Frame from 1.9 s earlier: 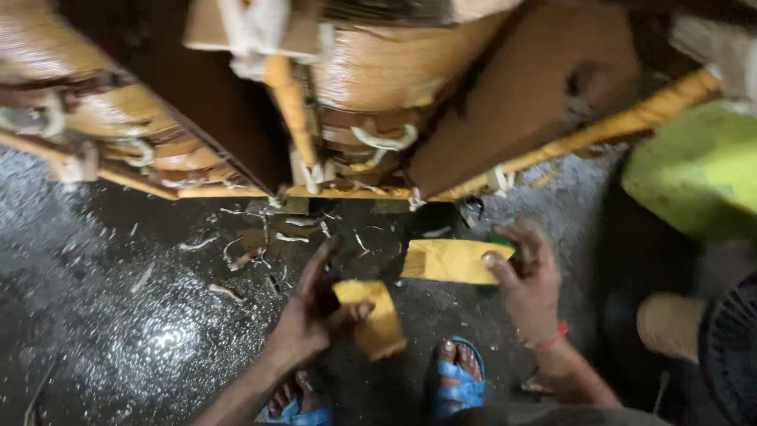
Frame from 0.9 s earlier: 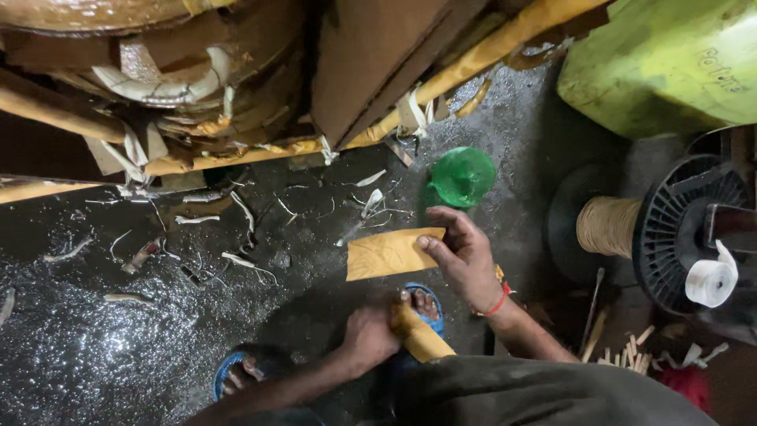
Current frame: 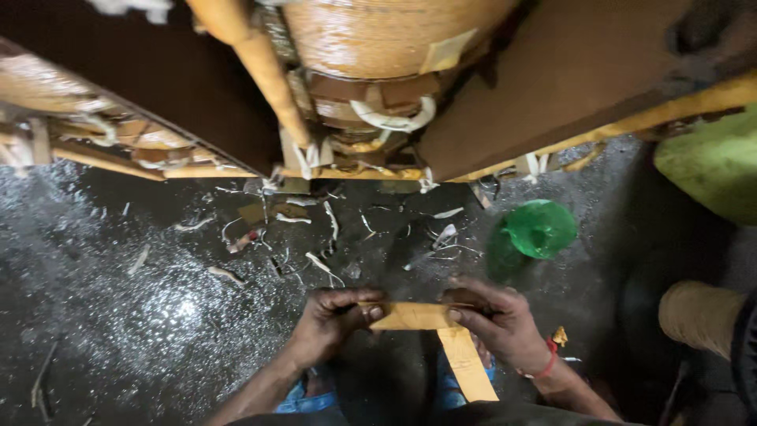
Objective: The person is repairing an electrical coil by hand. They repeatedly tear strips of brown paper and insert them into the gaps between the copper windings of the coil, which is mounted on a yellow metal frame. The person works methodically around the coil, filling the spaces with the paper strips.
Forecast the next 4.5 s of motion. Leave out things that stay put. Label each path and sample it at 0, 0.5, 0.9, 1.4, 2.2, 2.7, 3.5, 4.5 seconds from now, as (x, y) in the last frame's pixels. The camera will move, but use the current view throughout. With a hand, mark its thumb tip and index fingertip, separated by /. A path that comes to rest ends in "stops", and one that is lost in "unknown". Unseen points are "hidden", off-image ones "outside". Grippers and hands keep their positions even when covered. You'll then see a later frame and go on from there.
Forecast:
brown paper strip with pointed end: (412, 316) (406, 313) (334, 300) (356, 300) (421, 302) (395, 289) (389, 260) (384, 212)
left hand: (375, 312)/(383, 298) (341, 322)/(352, 317) (297, 314)/(272, 277) (249, 299)/(232, 266) (395, 278)/(402, 259) (402, 271)/(406, 285) (385, 244)/(398, 249) (380, 193)/(378, 134)
right hand: (461, 315)/(454, 281) (460, 314)/(450, 302) (364, 299)/(384, 232) (409, 271)/(416, 223) (453, 289)/(468, 237) (520, 273)/(544, 243) (499, 260)/(519, 229) (444, 178)/(455, 138)

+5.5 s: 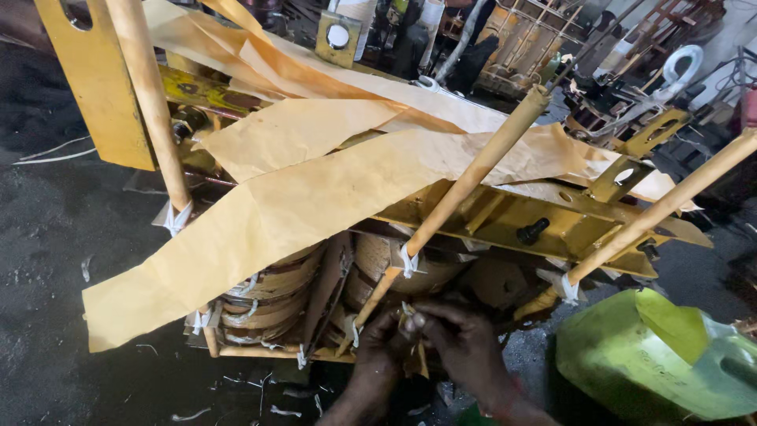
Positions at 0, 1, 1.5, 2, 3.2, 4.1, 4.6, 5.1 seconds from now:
brown paper strip with pointed end: (413, 346) (404, 337) (407, 317) (396, 360) (394, 310) (383, 330) (394, 355) (403, 319)
left hand: (415, 321)/(424, 319) (403, 312)/(413, 319) (410, 317)/(413, 317) (392, 352)/(391, 359) (385, 325)/(386, 312) (370, 352)/(374, 364) (387, 325)/(397, 314) (375, 325)/(386, 326)
right hand: (423, 321)/(416, 308) (432, 346)/(422, 317) (423, 325)/(421, 307) (401, 342)/(397, 320) (389, 376)/(405, 364) (405, 351)/(408, 321) (397, 366)/(395, 328) (457, 330)/(432, 312)

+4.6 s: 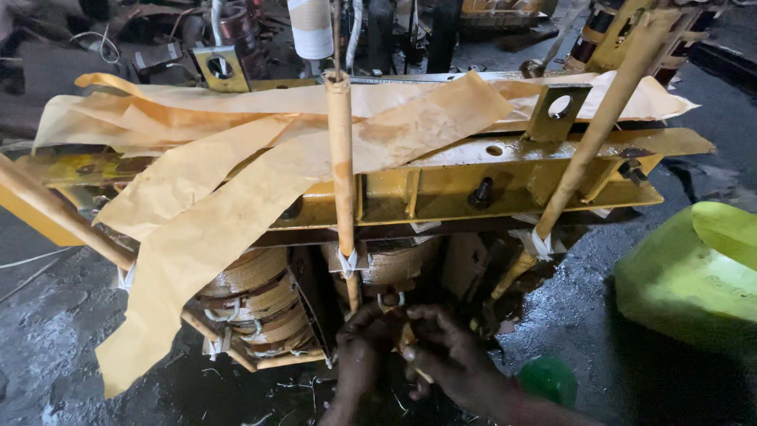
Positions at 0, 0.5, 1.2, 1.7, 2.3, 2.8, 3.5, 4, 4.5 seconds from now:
brown paper strip with pointed end: (407, 341) (406, 305) (395, 295) (379, 304) (396, 311) (393, 309) (408, 306) (400, 294) (387, 306)
left hand: (390, 314)/(401, 300) (384, 315)/(397, 314) (385, 316)/(379, 301) (382, 318)/(381, 300) (388, 313)/(390, 309) (391, 310)/(405, 332) (384, 322)/(395, 303) (403, 309)/(406, 301) (392, 315)/(389, 302)
right hand: (411, 351)/(407, 314) (452, 306)/(429, 292) (410, 366)/(415, 347) (384, 346)/(384, 307) (408, 329)/(410, 295) (430, 325)/(426, 295) (427, 295)/(422, 276) (436, 362)/(433, 346) (416, 359)/(415, 339)

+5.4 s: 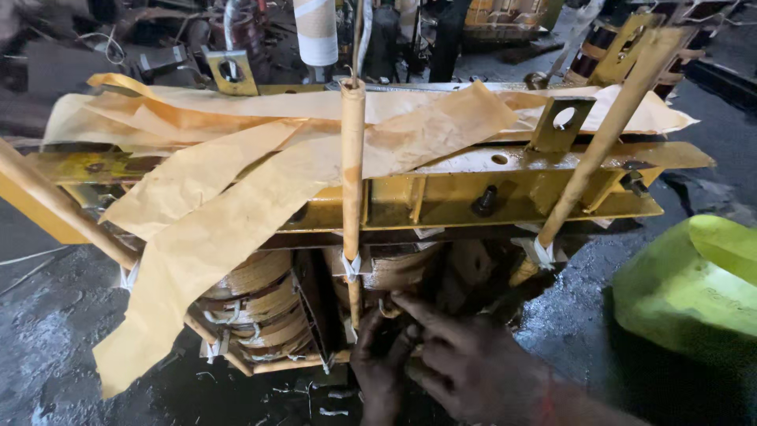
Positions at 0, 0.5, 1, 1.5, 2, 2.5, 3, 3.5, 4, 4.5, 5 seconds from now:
brown paper strip with pointed end: (389, 311) (395, 318) (381, 314) (385, 322) (385, 321) (384, 315) (380, 320) (381, 329) (385, 324) (390, 318) (394, 313)
left hand: (409, 331)/(393, 308) (407, 332)/(410, 334) (394, 323)/(388, 320) (380, 316)/(379, 316) (392, 344)/(387, 327) (395, 320)/(390, 313) (390, 321)/(388, 313) (391, 340)/(383, 325) (392, 332)/(388, 335) (394, 317)/(398, 314) (389, 316)/(400, 316)
right hand: (418, 373)/(427, 363) (420, 340)/(421, 300) (404, 323)/(408, 308) (408, 336)/(413, 311) (411, 313)/(404, 308) (404, 330)/(410, 303) (409, 405)/(395, 381) outside (528, 424)/(538, 389) unknown

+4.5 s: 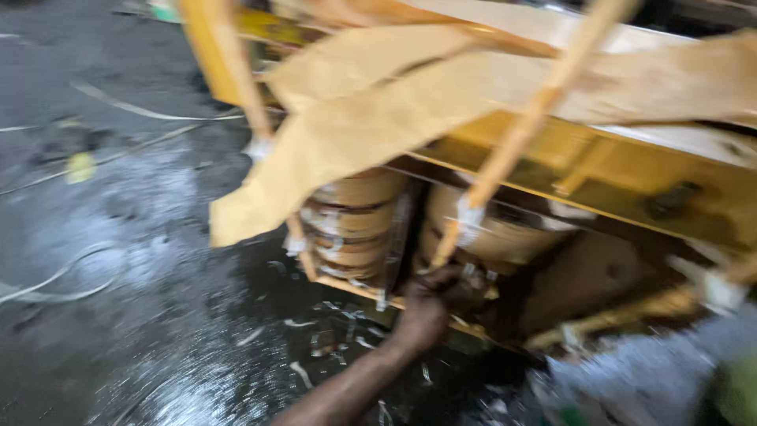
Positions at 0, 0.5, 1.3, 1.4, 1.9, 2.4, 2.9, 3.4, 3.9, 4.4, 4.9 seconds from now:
left hand: (473, 285)/(478, 284) (470, 282)/(481, 287) (478, 281)/(489, 280) (476, 281)/(488, 282) (486, 291)/(491, 277) (483, 286)/(488, 277) (481, 293)/(475, 270) (492, 294)/(490, 268) (443, 292)/(447, 310) (465, 278)/(468, 311) outside/(457, 421)

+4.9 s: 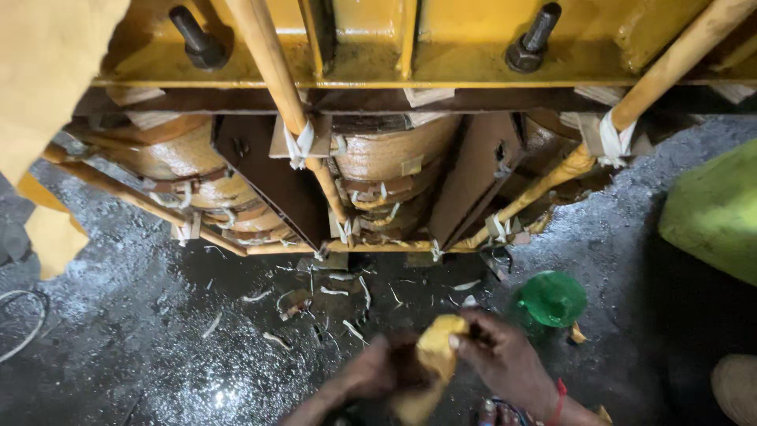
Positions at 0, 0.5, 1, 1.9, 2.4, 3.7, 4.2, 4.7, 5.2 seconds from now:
rectangular brown paper strip: (431, 367) (408, 356) (407, 393) (403, 369) (401, 356) (476, 366) (437, 366) (427, 357) (431, 308)
left hand: (423, 377)/(420, 335) (371, 351)/(368, 364) (335, 396)/(347, 389) outside/(271, 399) (403, 365)/(420, 339) (451, 348)/(457, 346) (449, 333)/(456, 332) (428, 336)/(442, 317) (422, 310)/(414, 273)
right hand: (457, 346)/(453, 324) (459, 354)/(453, 347) (479, 392)/(465, 390) (391, 399)/(394, 390) (437, 358)/(435, 346) (544, 333)/(550, 307) (469, 345)/(461, 328) (452, 304)/(446, 286) (447, 309)/(439, 282)

